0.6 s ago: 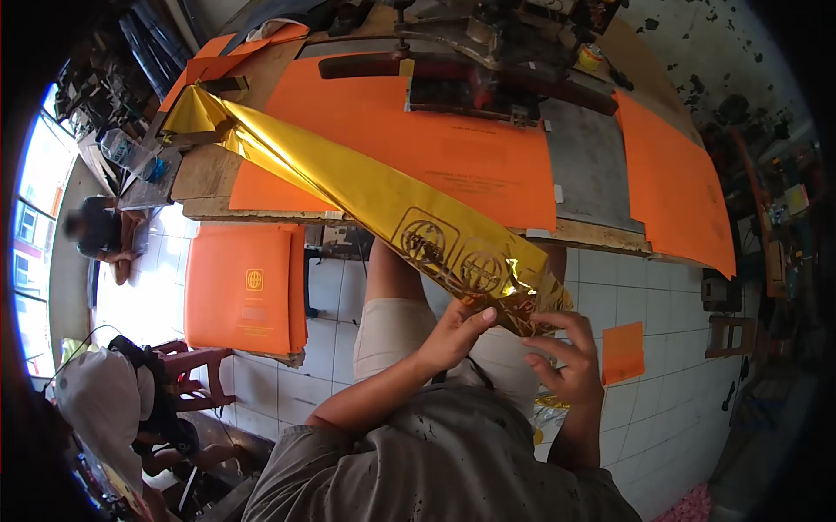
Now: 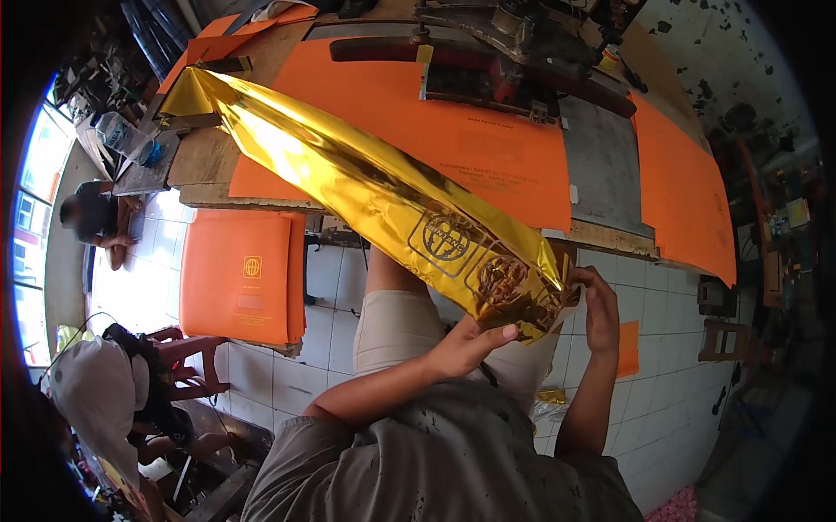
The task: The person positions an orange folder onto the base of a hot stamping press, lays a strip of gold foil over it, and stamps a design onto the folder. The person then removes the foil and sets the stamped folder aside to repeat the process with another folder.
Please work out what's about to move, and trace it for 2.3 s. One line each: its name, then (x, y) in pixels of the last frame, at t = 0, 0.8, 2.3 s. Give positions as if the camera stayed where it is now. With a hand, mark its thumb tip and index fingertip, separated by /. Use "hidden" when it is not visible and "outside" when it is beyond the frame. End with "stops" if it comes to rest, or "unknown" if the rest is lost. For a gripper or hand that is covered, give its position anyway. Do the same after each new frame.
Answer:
gold foil strip: (368, 189) (425, 147) (401, 89)
left hand: (509, 330)/(524, 297) (296, 110)/(290, 80) (313, 85)/(305, 71)
right hand: (590, 287)/(568, 278) (668, 242)/(669, 251) (630, 126)/(639, 131)

